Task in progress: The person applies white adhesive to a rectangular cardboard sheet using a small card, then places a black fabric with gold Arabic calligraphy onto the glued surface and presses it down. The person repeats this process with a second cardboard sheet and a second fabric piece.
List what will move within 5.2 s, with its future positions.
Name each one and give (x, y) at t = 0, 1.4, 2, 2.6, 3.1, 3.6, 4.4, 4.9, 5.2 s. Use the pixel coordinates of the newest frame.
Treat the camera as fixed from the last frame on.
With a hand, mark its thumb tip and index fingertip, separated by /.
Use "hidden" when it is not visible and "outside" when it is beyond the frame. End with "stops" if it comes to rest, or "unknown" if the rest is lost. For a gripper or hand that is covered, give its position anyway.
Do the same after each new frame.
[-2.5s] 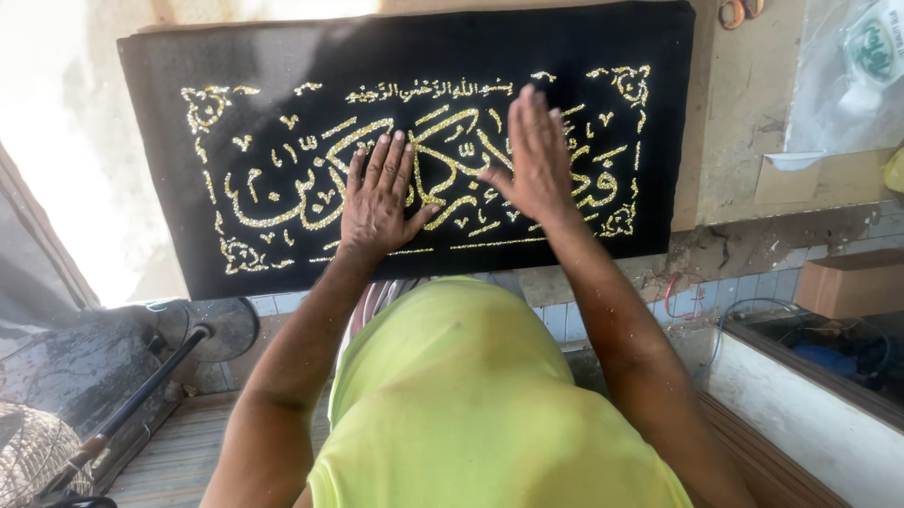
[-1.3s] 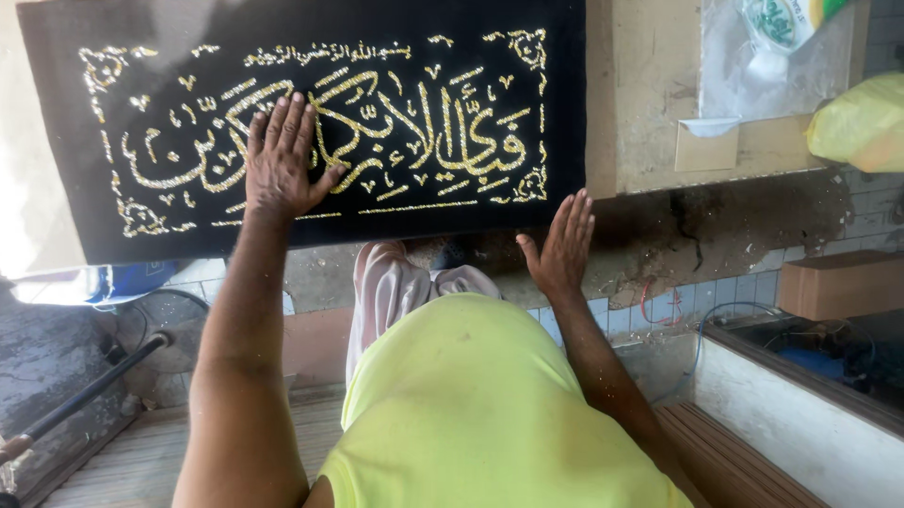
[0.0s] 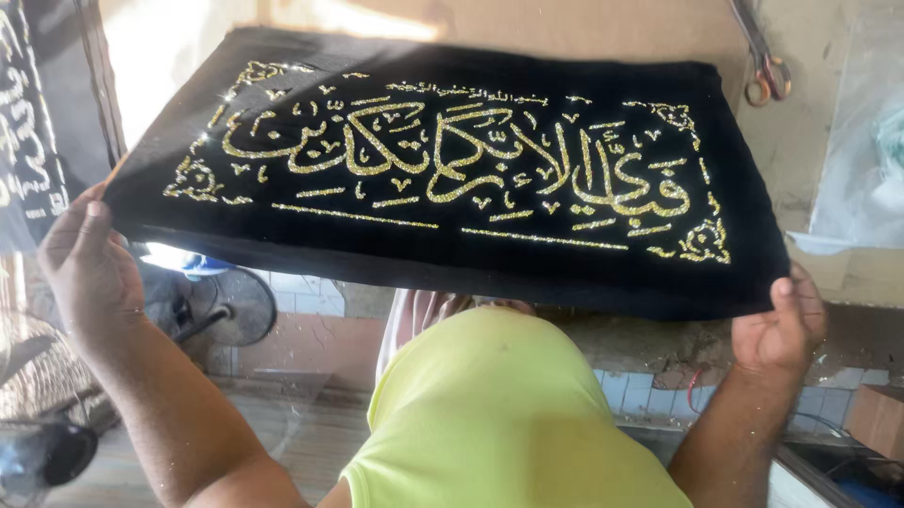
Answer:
black fabric panel with gold calligraphy: (459, 162) outside hidden hidden hidden outside outside outside hidden
large rectangular cardboard sheet: hidden (470, 114) (449, 99) (425, 102) (448, 90) (446, 62) stops
small glue spreader card: (819, 261) (819, 261) (819, 261) (819, 261) (819, 261) (819, 261) (756, 193) (863, 151) (839, 128)
left hand: (101, 202)/(102, 188) outside (241, 184)/(209, 156) (252, 196)/(212, 170) (236, 169)/(208, 155) (446, 121)/(433, 58) (584, 94)/(584, 41) (581, 99)/(579, 47) (573, 101)/(571, 49)
right hand: (777, 282)/(776, 257) outside (605, 228)/(657, 202) (585, 224)/(666, 183) (302, 223)/(292, 158) (593, 107)/(663, 97) (753, 180)/(825, 186) (882, 144)/outside (863, 138)/(860, 125)

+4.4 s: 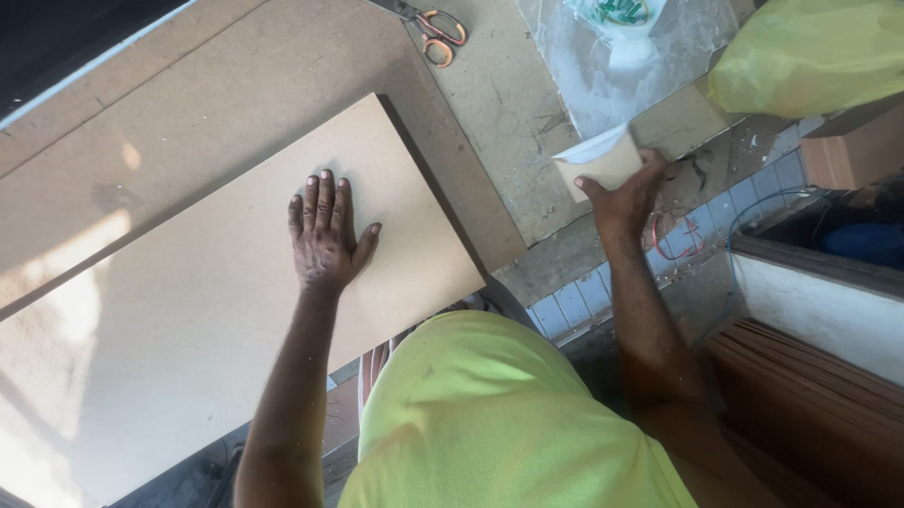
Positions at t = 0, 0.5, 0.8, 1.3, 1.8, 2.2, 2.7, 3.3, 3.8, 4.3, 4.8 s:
small glue spreader card: (600, 162) (664, 84) (624, 73) (608, 84) (543, 226) (440, 280) (388, 306) (335, 296) (234, 351) (132, 439) (116, 417)
left hand: (376, 225)/(341, 180) (378, 231)/(341, 187) (374, 235)/(336, 190) (361, 247)/(327, 205) (378, 242)/(346, 198) (237, 329)/(193, 299) (155, 381)/(107, 353) (155, 360)/(106, 333) (100, 332)/(71, 322) (85, 342)/(64, 335) (86, 336)/(62, 333)
right hand: (582, 180)/(646, 150) (667, 99)/(673, 75) (649, 95)/(638, 85) (631, 103)/(619, 90) (557, 231)/(561, 212) (460, 300)/(453, 284) (416, 319)/(402, 308) (349, 310)/(347, 302) (265, 367)/(262, 356) (182, 433)/(170, 425) (167, 414)/(158, 412)

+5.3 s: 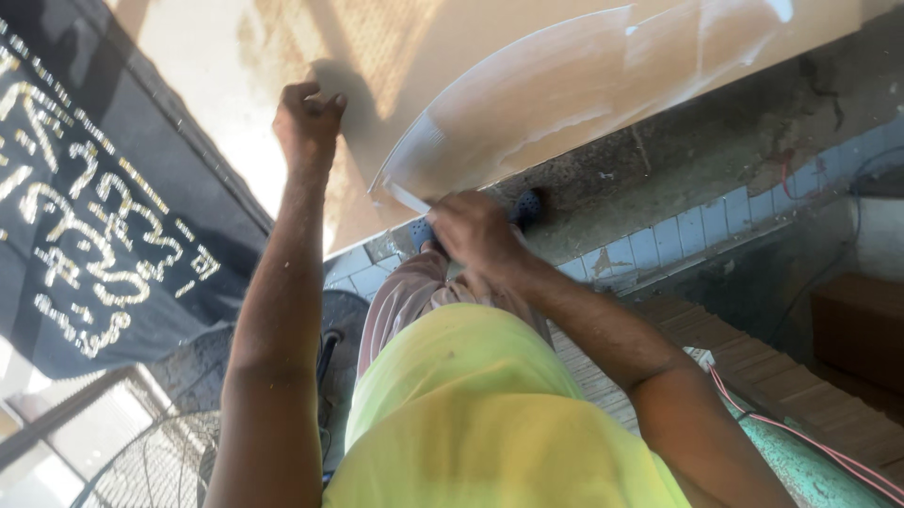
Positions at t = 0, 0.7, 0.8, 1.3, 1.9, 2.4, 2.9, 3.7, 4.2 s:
small glue spreader card: (410, 198) (547, 128) (681, 60) (720, 65) (672, 72) (519, 98) outside (365, 200) (367, 223)
left hand: (339, 100)/(315, 90) (374, 94)/(354, 88) (372, 97)/(353, 93) (340, 123)/(322, 128) (344, 128)/(331, 137) (350, 127)/(336, 133) (368, 104)/(353, 108) (318, 120)/(306, 125) (311, 120)/(299, 125)
right hand: (450, 204)/(445, 194) (575, 157)/(573, 152) (679, 105)/(682, 102) (724, 110)/(735, 98) (690, 112)/(689, 117) (548, 125)/(547, 114) outside/(713, 5) (397, 203)/(385, 198) (404, 223)/(394, 220)

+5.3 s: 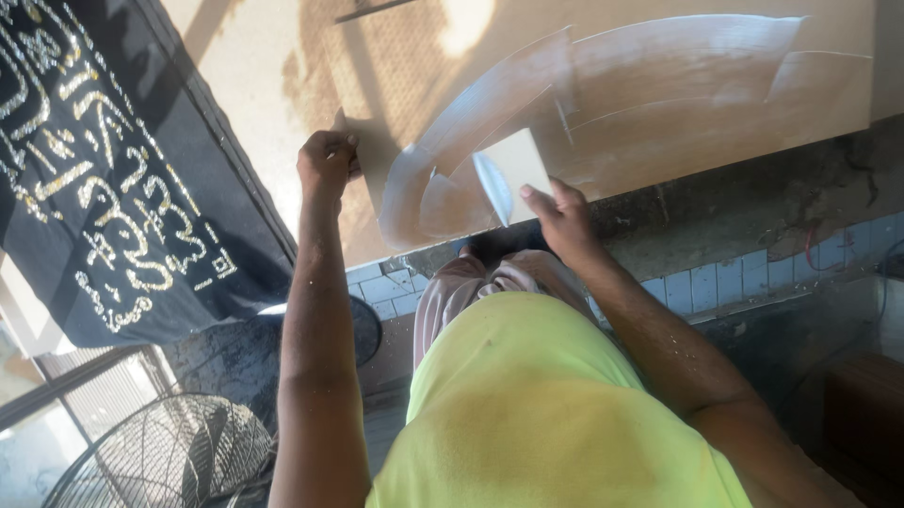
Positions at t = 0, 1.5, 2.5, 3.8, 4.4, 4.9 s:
large rectangular cardboard sheet: (607, 85) (631, 107) (637, 118) (637, 118) (729, 128) (691, 112)
small glue spreader card: (514, 175) outside (675, 222) (561, 239) (784, 257) (883, 236)
left hand: (352, 137)/(350, 141) (616, 277)/(608, 268) (526, 166)/(523, 122) (517, 149)/(521, 117) (607, 239)/(615, 199) (566, 238)/(554, 221)
right hand: (524, 194)/(520, 191) outside (698, 240)/(697, 220) (586, 254)/(579, 240) (802, 275)/(781, 253) (896, 259)/(877, 237)

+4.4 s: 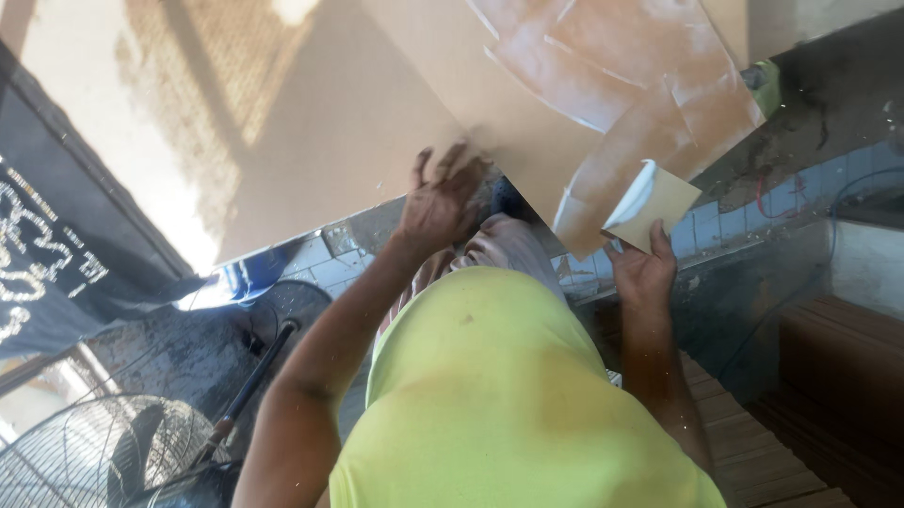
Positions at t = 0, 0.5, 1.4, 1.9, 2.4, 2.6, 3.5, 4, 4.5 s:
large rectangular cardboard sheet: (572, 71) (544, 59) (485, 87) (454, 80) (462, 87) stops
small glue spreader card: (651, 206) (745, 177) (768, 101) (761, 50) (755, 66) (760, 65) (598, 144) (589, 97) (516, 88)
left hand: (470, 198)/(471, 155) (415, 197)/(402, 181) (455, 216)/(456, 219) (378, 268)/(314, 247) (311, 268)/(267, 252) (307, 267)/(261, 253) (312, 257)/(273, 247) (324, 258)/(275, 249) (315, 260)/(254, 242)
right hand: (664, 223)/(651, 203) (755, 200)/(744, 179) (785, 119)/(777, 99) (778, 60)/(767, 50) (774, 78)/(767, 63) (775, 82)/(766, 68) (613, 178)/(609, 174) (584, 146)/(587, 142) (505, 136)/(502, 131)

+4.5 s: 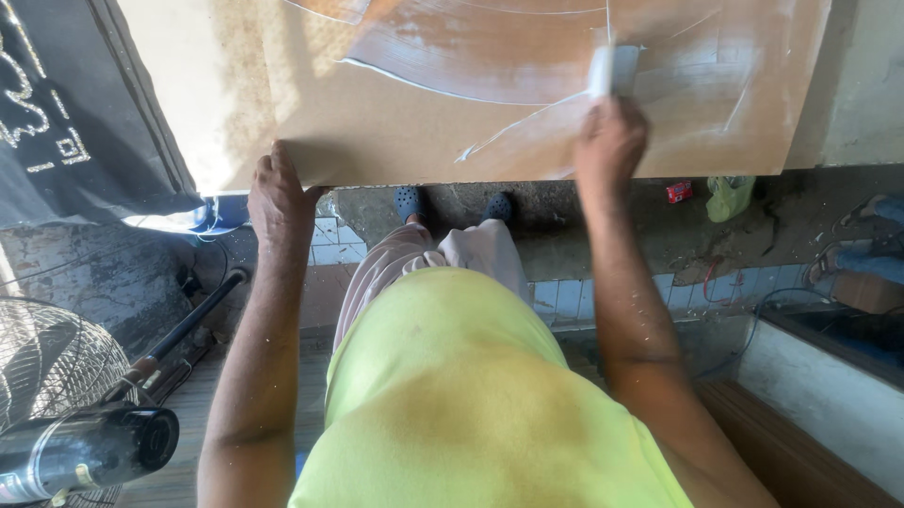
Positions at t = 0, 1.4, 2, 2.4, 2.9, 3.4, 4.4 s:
small glue spreader card: (610, 71) (423, 77) (412, 104) (335, 123) (309, 84) (323, 11) outside
left hand: (331, 187)/(273, 145) (327, 192)/(273, 144) (302, 184)/(276, 142) (255, 65)/(249, 60) (257, 48)/(258, 54) (261, 51)/(263, 53) (271, 98)/(233, 7)
right hand: (581, 115)/(580, 108) (442, 117)/(442, 111) (424, 124)/(425, 121) (347, 155)/(325, 133) (328, 115)/(320, 95) (334, 58)/(330, 50) outside

